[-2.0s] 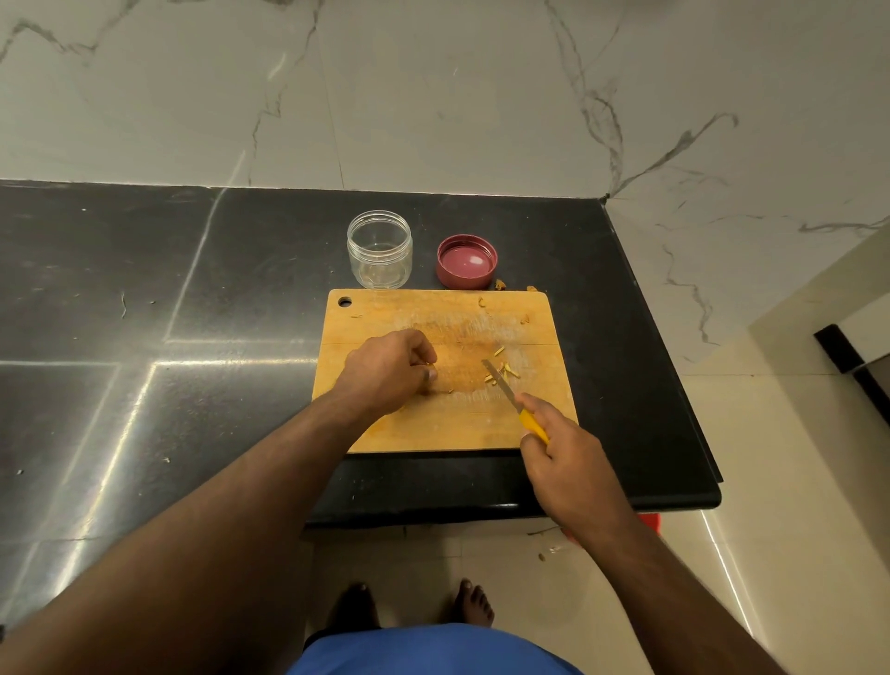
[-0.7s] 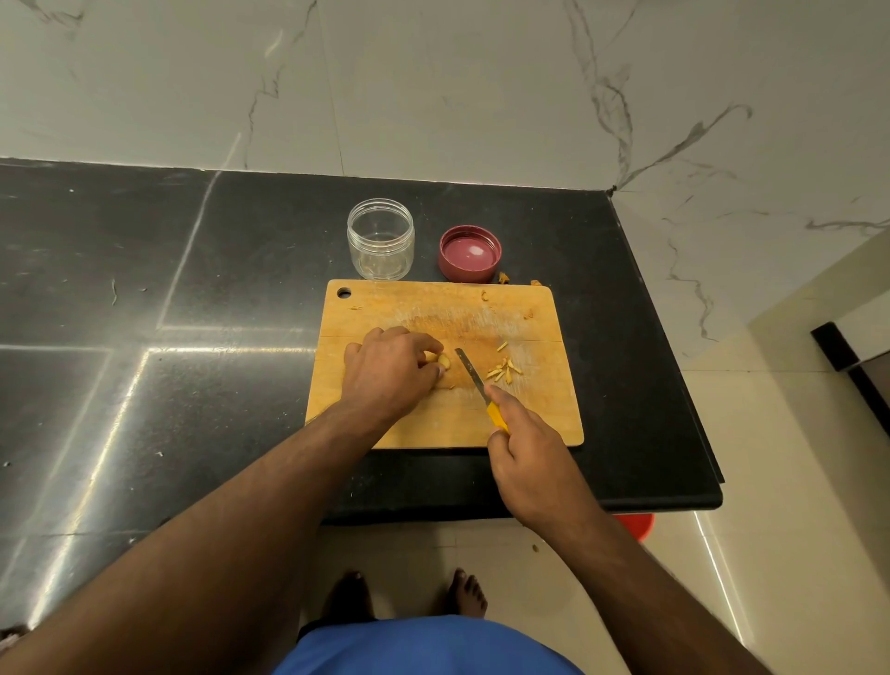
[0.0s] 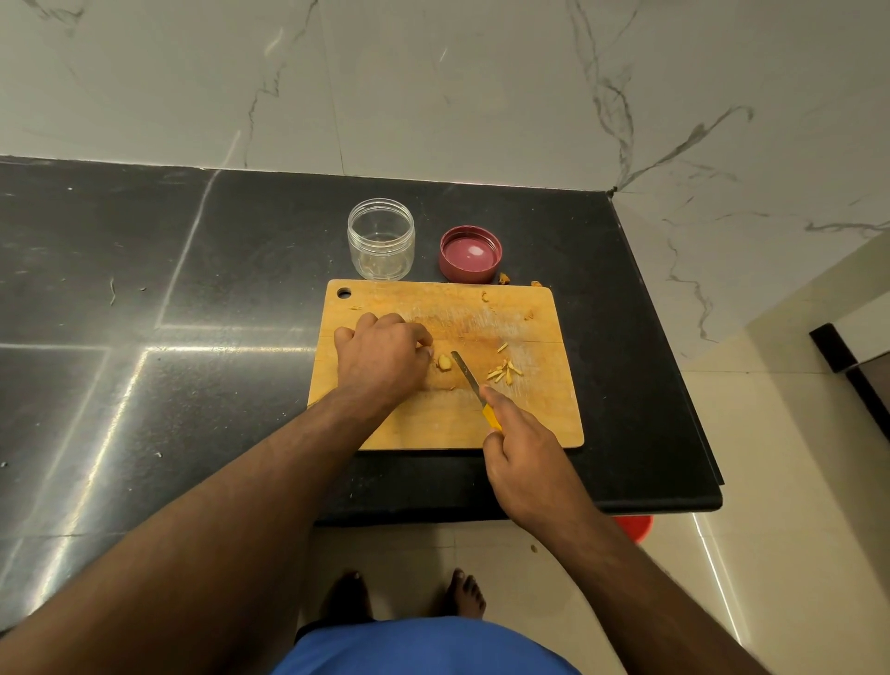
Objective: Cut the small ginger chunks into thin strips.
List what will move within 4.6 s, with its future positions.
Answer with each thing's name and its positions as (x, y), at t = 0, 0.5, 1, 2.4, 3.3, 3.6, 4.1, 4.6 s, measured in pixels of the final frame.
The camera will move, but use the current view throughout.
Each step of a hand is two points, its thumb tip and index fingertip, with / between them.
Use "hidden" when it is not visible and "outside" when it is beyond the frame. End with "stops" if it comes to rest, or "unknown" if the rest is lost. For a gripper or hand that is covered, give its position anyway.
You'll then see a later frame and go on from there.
left hand: (429, 339)/(425, 332) (374, 306)/(382, 303) (348, 310)/(360, 293) (441, 354)/(440, 353) (441, 355)/(439, 357) (439, 355)/(438, 358) (441, 353)/(437, 353) (439, 353)/(437, 351)
right hand: (489, 422)/(483, 376) (495, 424)/(487, 376) (492, 421)/(485, 373) (471, 424)/(465, 372) (472, 424)/(467, 371) (470, 427)/(461, 372) (482, 449)/(482, 389) (484, 430)/(480, 377)

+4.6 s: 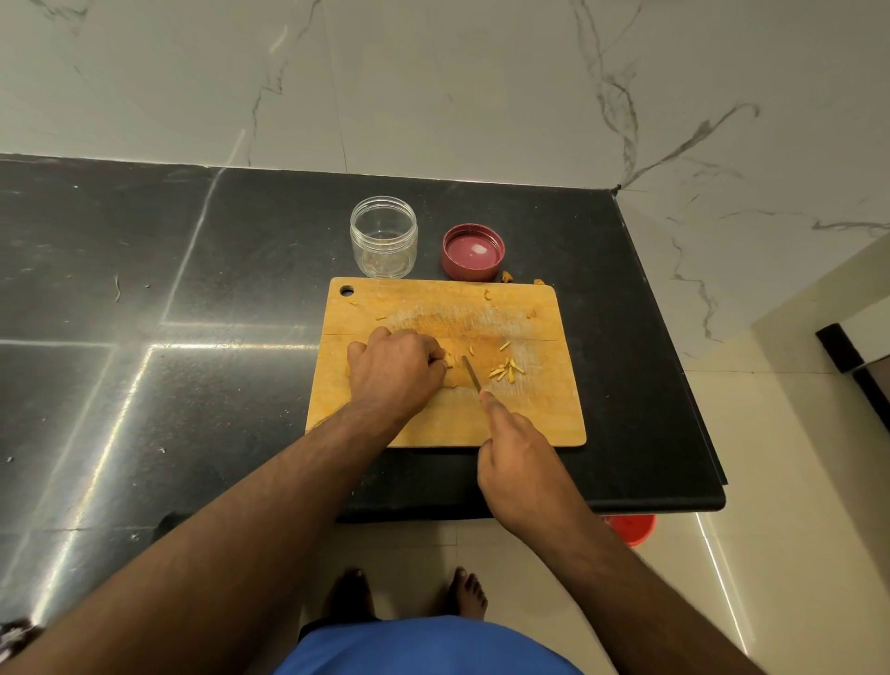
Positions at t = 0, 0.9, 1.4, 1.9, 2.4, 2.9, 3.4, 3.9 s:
yellow-handled knife: (487, 401) (470, 393) (480, 410) (471, 393) (473, 407) (472, 397) (464, 397) (480, 403)
right hand: (486, 428)/(482, 375) (469, 422)/(462, 369) (478, 444)/(479, 385) (470, 423)/(464, 369) (472, 439)/(468, 385) (472, 428)/(468, 373) (467, 430)/(458, 373) (481, 437)/(478, 379)

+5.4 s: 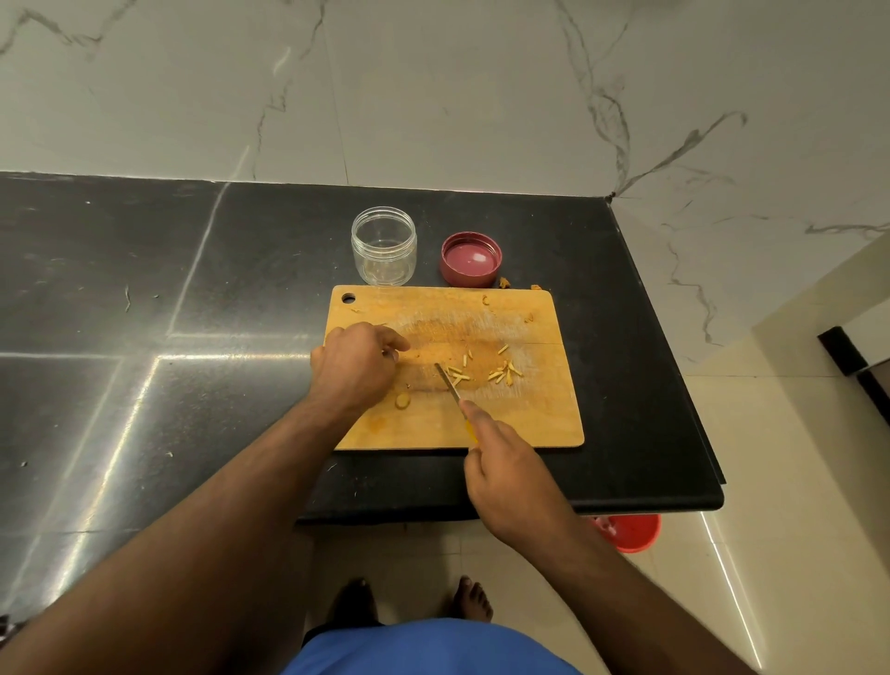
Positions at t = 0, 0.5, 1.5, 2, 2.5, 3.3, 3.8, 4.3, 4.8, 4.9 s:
yellow-handled knife: (464, 409) (477, 432) (496, 412) (481, 414) (486, 414) (491, 404) (465, 396) (464, 403) (477, 398) (471, 395)
ginger slice: hidden hidden (383, 372) (381, 368) (391, 358) (435, 361) stops
bunch of thin ginger strips: (459, 372) (469, 374) (495, 362) stops
left hand: (390, 346)/(404, 341) (393, 356)/(404, 348) (382, 367)/(388, 361) (372, 363)/(372, 357) (387, 349)/(397, 342) (433, 359)/(431, 343) (434, 357)/(430, 348) (436, 352)/(429, 348) (430, 353)/(429, 346) (428, 354)/(429, 345)
right hand: (466, 439)/(462, 386) (487, 465)/(477, 412) (504, 441)/(497, 391) (490, 444)/(483, 396) (494, 443)/(488, 394) (497, 432)/(491, 381) (469, 423)/(462, 372) (468, 436)/(460, 383) (478, 431)/(474, 377) (472, 427)/(468, 373)

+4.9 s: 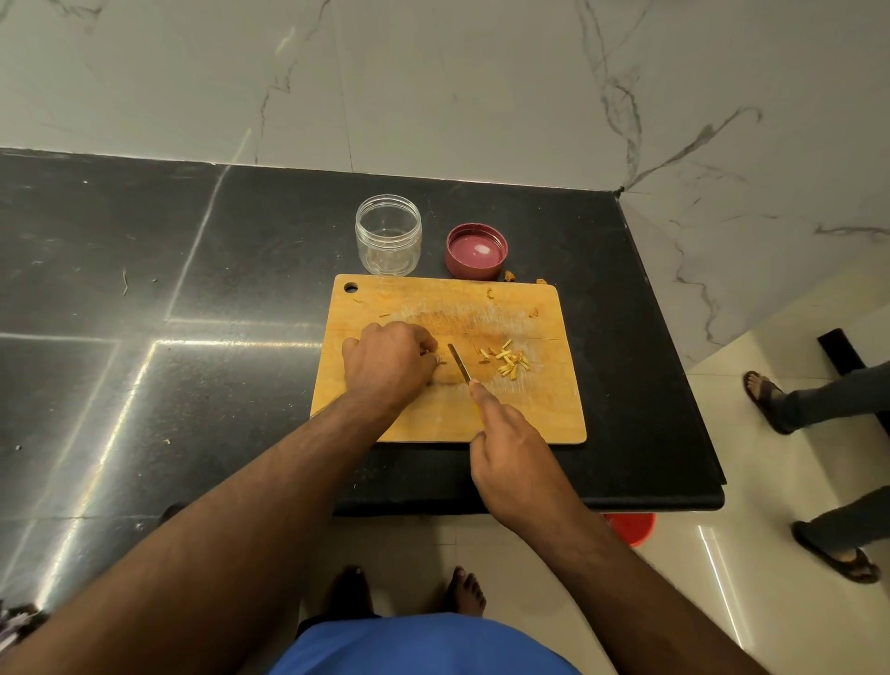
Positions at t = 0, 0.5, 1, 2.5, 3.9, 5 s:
yellow-handled knife: (474, 390) (459, 389) (481, 394) (463, 397) (456, 392) (499, 398)
left hand: (431, 347)/(432, 338) (433, 343)/(431, 345) (429, 345)/(432, 348) (426, 346)/(427, 347) (425, 346)/(427, 351) (375, 342)/(383, 331)
right hand: (475, 422)/(472, 368) (459, 419)/(455, 366) (477, 432)/(480, 374) (461, 428)/(459, 372) (457, 423)/(451, 370) (495, 435)/(501, 383)

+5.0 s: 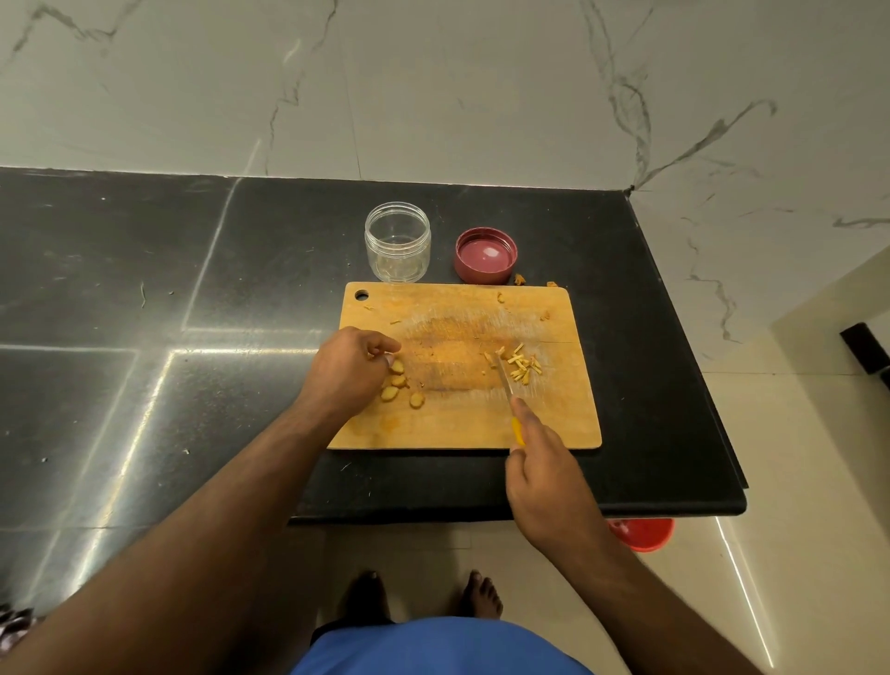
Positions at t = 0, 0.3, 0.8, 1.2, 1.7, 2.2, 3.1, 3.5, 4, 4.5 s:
yellow-handled knife: (512, 404) (493, 406) (511, 398) (514, 403) (517, 406) (519, 403) (505, 390) (502, 401) (498, 394) (491, 397)
left hand: (386, 349)/(395, 338) (387, 349)/(396, 341) (427, 352)/(451, 334) (452, 359)/(484, 340) (448, 356)/(481, 345) (479, 357)/(481, 346) (463, 346)/(471, 354) (424, 318)/(436, 322) (363, 353)/(367, 306) (359, 350)/(368, 306)
right hand: (509, 441)/(514, 389) (500, 441)/(501, 389) (518, 441)/(514, 386) (530, 446)/(517, 392) (535, 442)/(520, 394) (547, 448)/(522, 407) (524, 436)/(500, 387) (527, 447)/(503, 402) (520, 440)/(494, 392) (510, 440)/(486, 393)

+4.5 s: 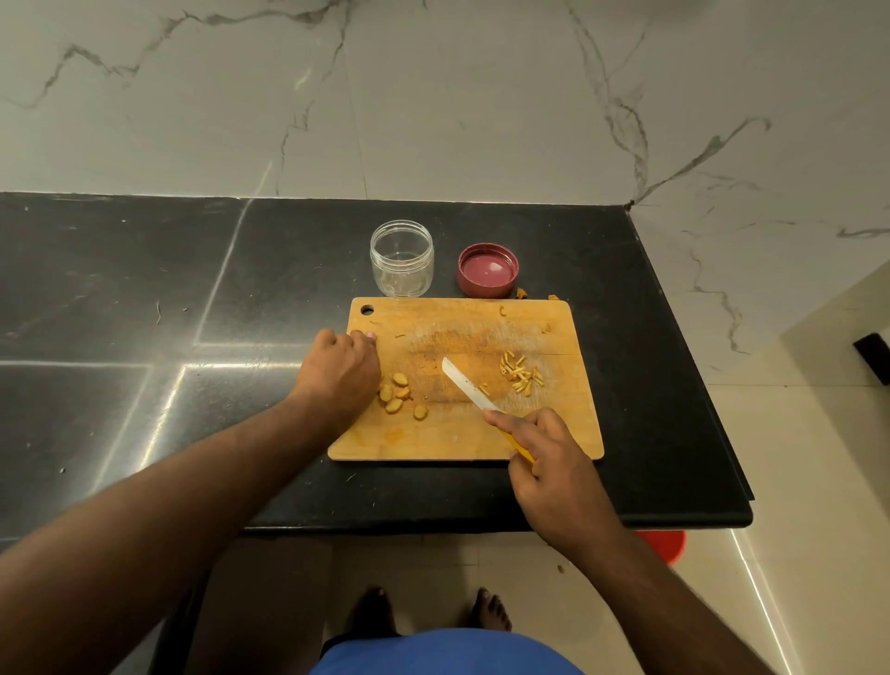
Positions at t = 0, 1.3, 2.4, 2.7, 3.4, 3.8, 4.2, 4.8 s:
yellow-handled knife: (492, 408) (524, 424) (504, 414) (503, 416) (518, 404) (510, 407) (510, 404) (503, 405)
ginger slice: (400, 379) hidden (397, 387) (416, 370) (452, 371) stops
left hand: (364, 363)/(373, 321) (415, 372)/(424, 358) (401, 380)/(396, 367) (411, 365)/(418, 359) (445, 369)/(442, 352) (454, 369)/(450, 356) stops
right hand: (512, 450)/(487, 404) (548, 457)/(527, 420) (519, 450)/(500, 406) (517, 449)/(501, 406) (522, 437)/(521, 389) (514, 434)/(512, 386) (516, 430)/(514, 383) (508, 430)/(504, 381)

